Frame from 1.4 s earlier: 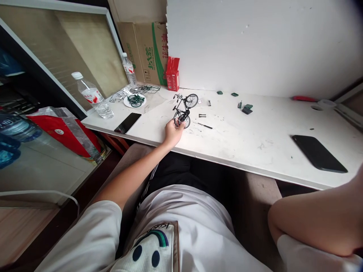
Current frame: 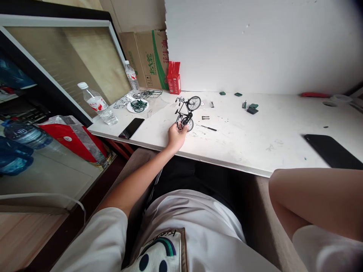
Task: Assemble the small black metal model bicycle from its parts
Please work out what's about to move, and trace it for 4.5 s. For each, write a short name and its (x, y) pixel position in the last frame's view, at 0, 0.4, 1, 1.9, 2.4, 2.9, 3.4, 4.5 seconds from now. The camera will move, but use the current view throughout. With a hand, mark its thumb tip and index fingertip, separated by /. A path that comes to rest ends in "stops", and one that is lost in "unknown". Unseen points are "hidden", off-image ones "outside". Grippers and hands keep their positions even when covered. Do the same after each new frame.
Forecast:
small black model bicycle: (187, 113) (187, 114) (188, 112) (189, 118) (193, 112) (199, 115) (201, 115) (193, 114)
left hand: (188, 124)/(185, 125) (188, 124)/(185, 126) (192, 123)/(187, 123) (193, 126)/(186, 127) (193, 126)/(190, 122) (198, 130)/(194, 124) (197, 128)/(194, 125) (192, 124)/(190, 123)

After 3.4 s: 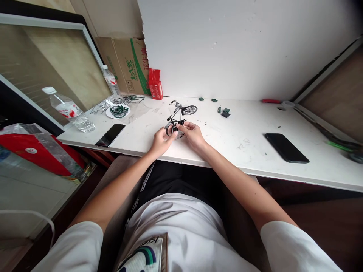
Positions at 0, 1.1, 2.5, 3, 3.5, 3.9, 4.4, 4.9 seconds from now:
left hand: (177, 132)/(174, 129) (172, 128)/(171, 127) (173, 134)/(173, 128) (173, 133)/(173, 128) (172, 132)/(173, 128) (172, 132)/(173, 128) (174, 132)/(172, 128) (173, 131)/(164, 128)

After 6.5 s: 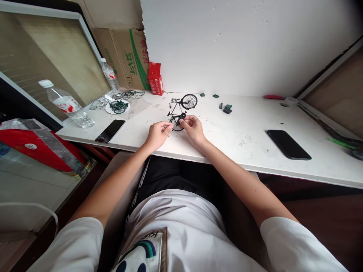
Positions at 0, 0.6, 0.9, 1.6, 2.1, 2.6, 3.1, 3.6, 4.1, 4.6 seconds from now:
small black model bicycle: (181, 112) (181, 112) (181, 112) (179, 112) (180, 112) (182, 112) (180, 111) (179, 112) (178, 121) (175, 127)
left hand: (174, 126)/(173, 127) (174, 128)/(172, 128) (172, 128)/(172, 127) (176, 126)/(172, 128) (177, 126)/(172, 127) (169, 127)/(172, 126) (174, 126)/(174, 127) (173, 127)/(174, 126) (172, 129)/(170, 133) (169, 135)/(163, 136)
right hand: (179, 119)/(185, 119) (180, 118)/(185, 119) (179, 118)/(184, 119) (178, 119)/(183, 119) (179, 118)/(184, 119) (179, 118)/(185, 119) (179, 119)/(184, 119) (178, 120)/(183, 119) (173, 124)/(180, 126) (189, 115)/(191, 123)

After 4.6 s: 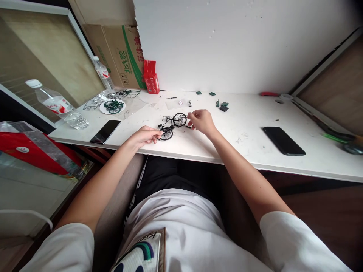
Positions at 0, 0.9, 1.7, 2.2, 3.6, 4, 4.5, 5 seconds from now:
small black screwdriver: (189, 127) (196, 121) hidden hidden (193, 124) stops
left hand: (166, 134)/(160, 135) (160, 137)/(155, 138) stops
right hand: (186, 114)/(188, 121) (199, 121)/(197, 121) (194, 124)/(191, 125) (185, 128)/(184, 129) (157, 129)/(157, 132) (158, 131)/(156, 134) (157, 133)/(154, 135) (155, 134)/(156, 134)

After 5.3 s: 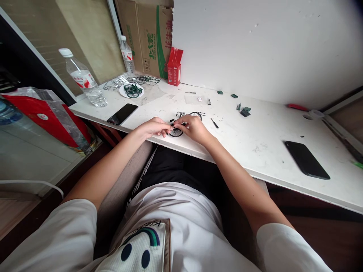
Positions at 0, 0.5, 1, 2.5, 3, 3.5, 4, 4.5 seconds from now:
right hand: (175, 125)/(173, 126) (173, 125)/(179, 132) (177, 127)/(179, 127) (176, 129)/(179, 131) (176, 127)/(180, 132) (175, 123)/(178, 128) stops

